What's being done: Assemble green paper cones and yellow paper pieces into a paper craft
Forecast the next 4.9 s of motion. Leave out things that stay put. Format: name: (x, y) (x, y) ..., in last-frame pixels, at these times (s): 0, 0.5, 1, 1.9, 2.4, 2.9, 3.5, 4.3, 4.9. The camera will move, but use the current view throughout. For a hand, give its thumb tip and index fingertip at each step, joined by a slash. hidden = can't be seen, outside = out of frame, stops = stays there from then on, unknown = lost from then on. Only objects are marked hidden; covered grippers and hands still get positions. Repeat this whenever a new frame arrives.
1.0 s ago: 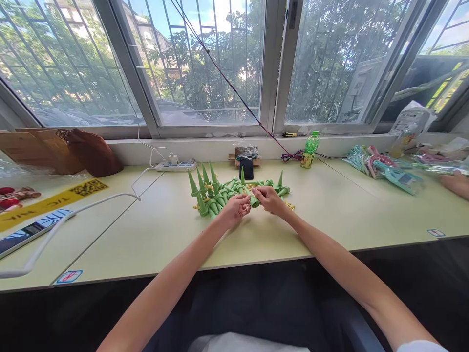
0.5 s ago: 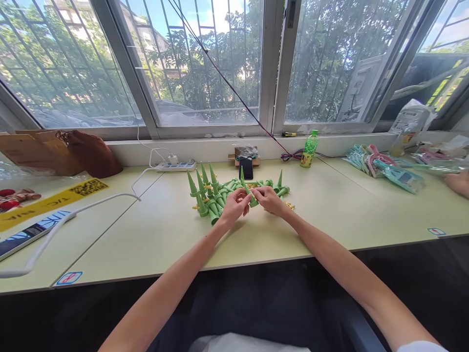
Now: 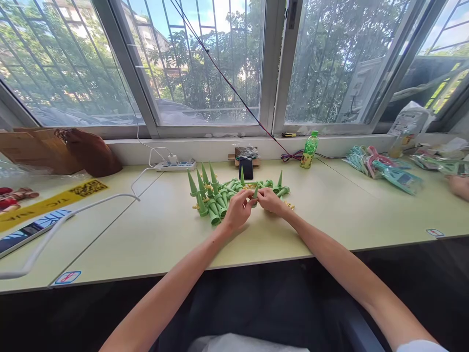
left hand: (255, 199)/(256, 200) (258, 194)/(252, 197) (255, 193)/(248, 196) (259, 197)/(254, 198) (255, 192)/(252, 196) (254, 196)/(256, 197) (252, 192)/(249, 196) (251, 193)/(246, 197) (262, 207)/(254, 216)
right hand: (256, 194)/(262, 199) (253, 190)/(263, 198) (251, 189)/(262, 198) (252, 191)/(263, 199) (249, 191)/(261, 199) (245, 201)/(260, 203) (257, 181)/(259, 194) (259, 194)/(258, 194) (260, 197)/(257, 198)

